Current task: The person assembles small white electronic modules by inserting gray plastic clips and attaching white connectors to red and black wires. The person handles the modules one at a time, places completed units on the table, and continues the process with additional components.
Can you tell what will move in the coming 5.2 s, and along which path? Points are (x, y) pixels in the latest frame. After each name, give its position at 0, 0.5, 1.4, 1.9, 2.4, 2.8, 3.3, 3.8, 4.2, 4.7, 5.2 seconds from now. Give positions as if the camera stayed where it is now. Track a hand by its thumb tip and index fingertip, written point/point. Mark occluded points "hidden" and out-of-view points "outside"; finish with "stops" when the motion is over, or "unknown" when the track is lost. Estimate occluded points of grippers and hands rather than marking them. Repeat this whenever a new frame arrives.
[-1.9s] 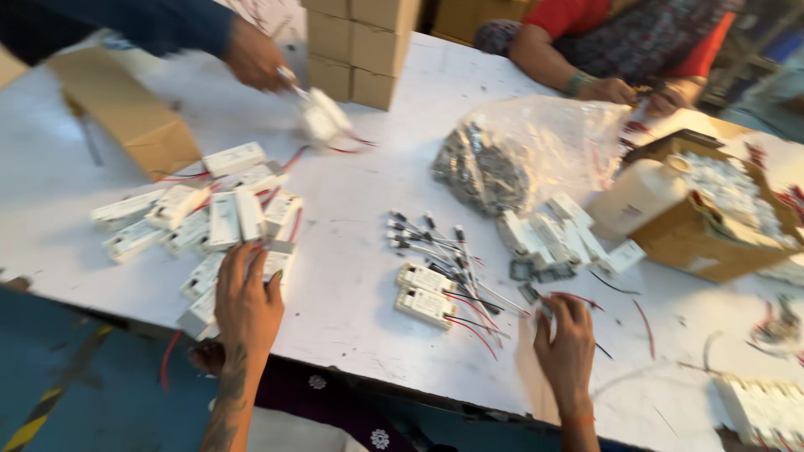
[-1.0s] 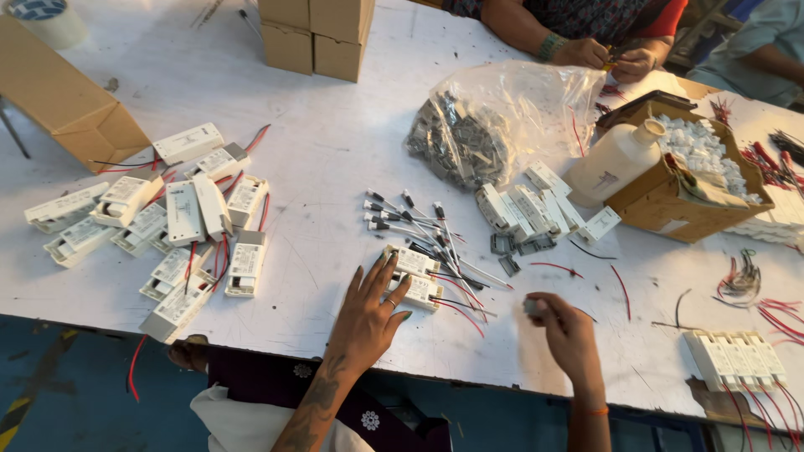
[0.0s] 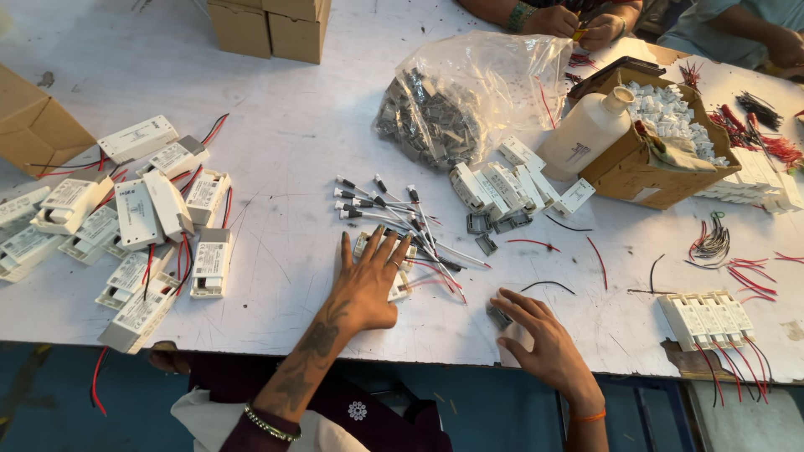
white module with red and black wires: (381, 250) (371, 299) (387, 316) (387, 316) (387, 316) (387, 316) (395, 323) (398, 329) (412, 320) (409, 316) (394, 323)
white module with red and black wires: (393, 284) (363, 269) (399, 284) stops
gray plastic clip: (499, 315) (494, 320) (472, 318) (482, 318) (486, 317) (492, 317) (384, 313) (392, 328) (402, 320) (400, 319) hidden
left hand: (384, 309)/(403, 237) (353, 299)/(390, 286) unknown
right hand: (497, 342)/(491, 297) (492, 340)/(484, 301) (451, 341)/(457, 310) (473, 338)/(467, 318) (480, 334)/(485, 324) (487, 335)/(496, 293) (394, 338)/(378, 304) (400, 347)/(383, 317) (409, 337)/(397, 305) (409, 337)/(398, 314) (399, 341)/(392, 313)

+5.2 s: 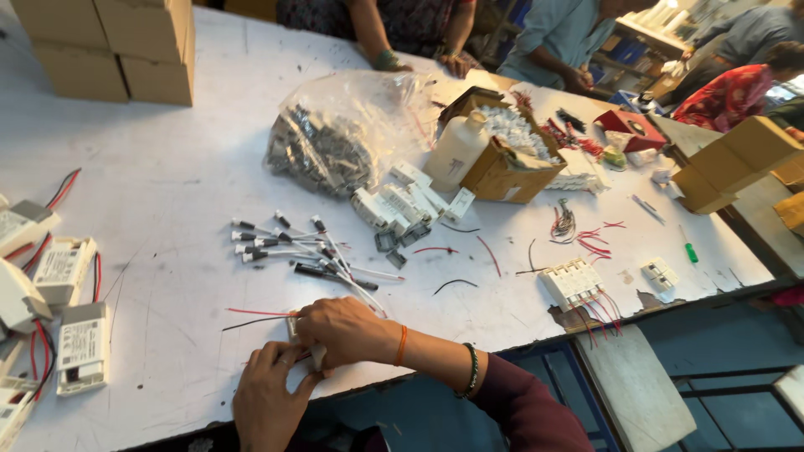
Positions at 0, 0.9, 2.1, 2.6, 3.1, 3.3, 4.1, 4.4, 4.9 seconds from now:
white module with red and black wires: (319, 357) (306, 376) (305, 385) (310, 377) (107, 269) outside stops
white module with red and black wires: (297, 326) (297, 326) (297, 326) (297, 326) (297, 326) (297, 326) (297, 326) (337, 309) (335, 311)
gray plastic clip: hidden hidden hidden (316, 384) (94, 301) (37, 211) stops
left hand: (320, 375)/(303, 349) (310, 390)/(305, 330) (312, 397)/(308, 342) (314, 403)/(297, 344) (156, 333)/(91, 308) (146, 349)/(85, 325) (273, 349)/(255, 317) (298, 336)/(302, 313) (315, 335)/(308, 315)
right hand: (328, 374)/(316, 347) (294, 396)/(301, 364) (299, 400)/(298, 376) (302, 392)/(301, 359) (342, 333)/(342, 303) (367, 316)/(364, 296) (422, 250)/(415, 243) (384, 254)/(376, 229) (398, 269)/(397, 253)

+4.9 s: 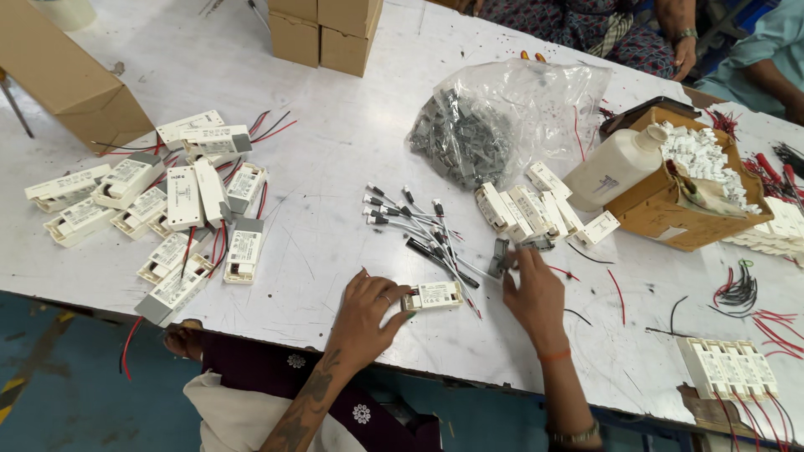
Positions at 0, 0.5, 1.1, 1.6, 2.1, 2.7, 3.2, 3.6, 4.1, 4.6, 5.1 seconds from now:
white module with red and black wires: (433, 296) (428, 319) (425, 323) (421, 320) (417, 322) (408, 323) (403, 336) (361, 298) (282, 218) stops
white module with red and black wires: (759, 370) (759, 370) (759, 370) (759, 370) (759, 370) (759, 370) (759, 370) (759, 370) (759, 370) (726, 370) (535, 344)
white module with red and black wires: (740, 369) (740, 369) (740, 369) (740, 369) (740, 369) (740, 369) (740, 369) (740, 369) (740, 369) (709, 369) (515, 351)
white module with red and black wires: (721, 368) (721, 368) (721, 368) (721, 368) (721, 368) (721, 368) (721, 368) (721, 368) (721, 368) (692, 365) (496, 358)
white module with red and black wires: (700, 368) (700, 368) (700, 368) (700, 368) (700, 368) (700, 368) (700, 368) (700, 368) (700, 368) (676, 364) (477, 368)
gray plastic clip: (511, 261) (520, 309) (427, 320) (410, 322) (411, 323) (394, 322) (395, 330) (330, 300) (274, 236) stops
left hand: (408, 312)/(406, 291) (391, 322)/(399, 317) (383, 330)/(397, 322) (387, 327)/(399, 324) (389, 336)/(399, 336) (388, 330)/(389, 313) (402, 353)/(404, 313) (311, 303)/(315, 296) (331, 302)/(323, 277) (339, 303)/(330, 279) (370, 324)/(367, 310)
right hand: (506, 277)/(509, 260) (518, 320)/(532, 296) (438, 337)/(424, 305) (424, 337)/(408, 314) (426, 343)/(420, 314) (400, 341)/(407, 303) (398, 340)/(404, 319) (459, 316)/(464, 293) (641, 349)/(742, 320) (654, 359)/(719, 338) (471, 376)/(534, 325)

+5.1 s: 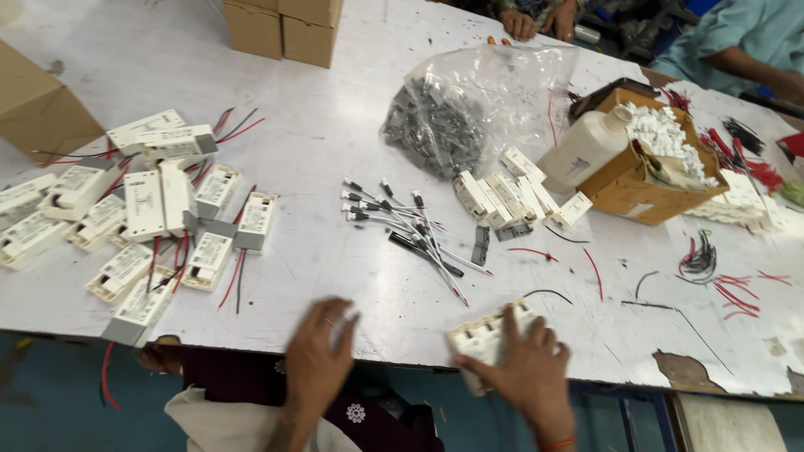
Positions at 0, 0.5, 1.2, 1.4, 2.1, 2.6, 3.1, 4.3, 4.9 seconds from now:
white module with red and black wires: (520, 326) (447, 302) (392, 297) (392, 308) (391, 331) (390, 336) (400, 336) (395, 346) (395, 345)
white module with red and black wires: (501, 335) (425, 312) (373, 281) (380, 287) (375, 292) stops
white module with red and black wires: (484, 344) (404, 322) (357, 265) (368, 266) stops
white module with red and black wires: (466, 355) (381, 332) (340, 250) (358, 246) stops
gray plastic clip: (506, 234) (506, 234) (506, 234) (506, 235) (493, 296) (503, 298) (439, 326) (388, 344) (390, 345)
left hand: (356, 322)/(352, 308) (384, 353)/(369, 323) (379, 325)/(325, 250) (365, 330)/(347, 243) (388, 353)/(387, 311) (344, 346)/(353, 323) (356, 369)/(369, 347) (355, 363)/(375, 341) (363, 363)/(377, 346)
right hand: (460, 363)/(517, 307) (394, 323)/(437, 281) (443, 304)/(429, 279) (504, 244)/(507, 228) (501, 295)/(500, 284) (508, 312)/(493, 282) (444, 347)/(436, 309) (408, 357)/(387, 327) (407, 354)/(397, 336)

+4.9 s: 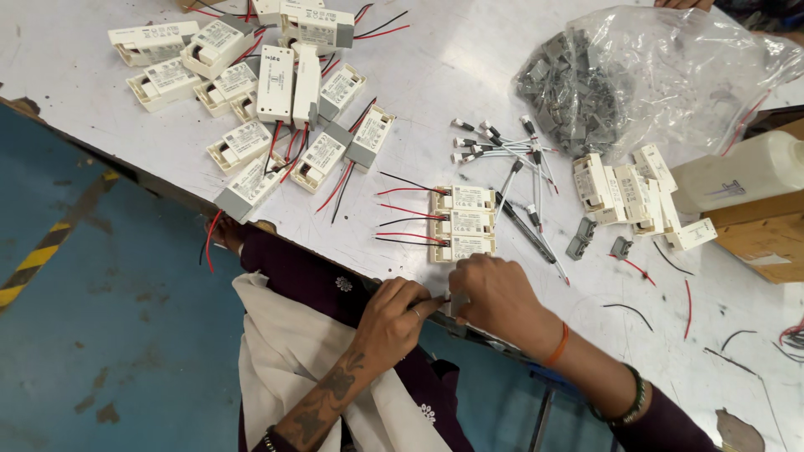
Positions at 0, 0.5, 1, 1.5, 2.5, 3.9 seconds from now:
white module with red and black wires: (465, 308) (468, 301) (455, 309) (461, 311) (357, 129) (357, 129)
white module with red and black wires: (461, 249) (461, 249) (461, 249) (461, 249) (461, 249) (464, 279)
gray plastic clip: (457, 305) (457, 301) (458, 311) (458, 321) (331, 131) (331, 131)
gray plastic clip: hidden (576, 249) (576, 249) (576, 249) (576, 249) (573, 309)
left hand: (420, 310)/(438, 299) (421, 309)/(437, 293) (436, 338)/(449, 284) (451, 334)/(449, 273) (360, 211)/(363, 184) (424, 286)/(431, 261)
right hand: (463, 317)/(460, 297) (452, 318)/(465, 281) (435, 316)/(449, 291) (462, 302)/(454, 288) (603, 249)/(610, 233) (582, 308)/(580, 293)

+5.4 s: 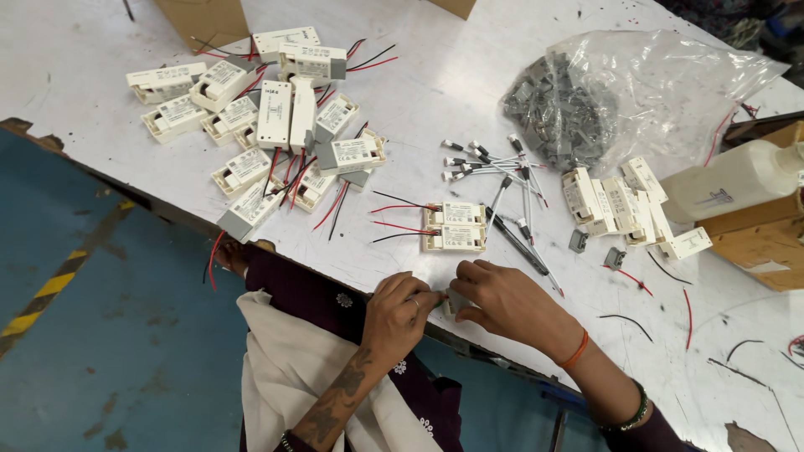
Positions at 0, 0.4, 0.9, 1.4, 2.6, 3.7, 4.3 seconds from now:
white module with red and black wires: (464, 301) (461, 304) (463, 304) (453, 317) (336, 90) stops
white module with red and black wires: (454, 239) (454, 239) (454, 239) (454, 239) (454, 239) (448, 268) (454, 287)
white module with red and black wires: (454, 215) (454, 215) (454, 215) (454, 215) (454, 215) (448, 241) (451, 242)
gray plastic clip: (457, 301) (454, 303) (455, 303) hidden (348, 102) stops
gray plastic clip: (578, 240) (578, 240) (578, 240) (578, 240) (578, 240) (509, 305) (498, 297)
left hand: (432, 299)/(438, 297) (434, 304)/(440, 303) (435, 307)/(439, 303) (438, 334)/(449, 290) (398, 238)/(405, 217) (434, 290)/(442, 260) (409, 289)/(422, 279)
right hand: (459, 319)/(457, 295) (455, 322)/(468, 301) (449, 324)/(459, 285) (437, 326)/(445, 301) (578, 266)/(584, 245) (510, 315)/(526, 291) (491, 316)/(490, 280)

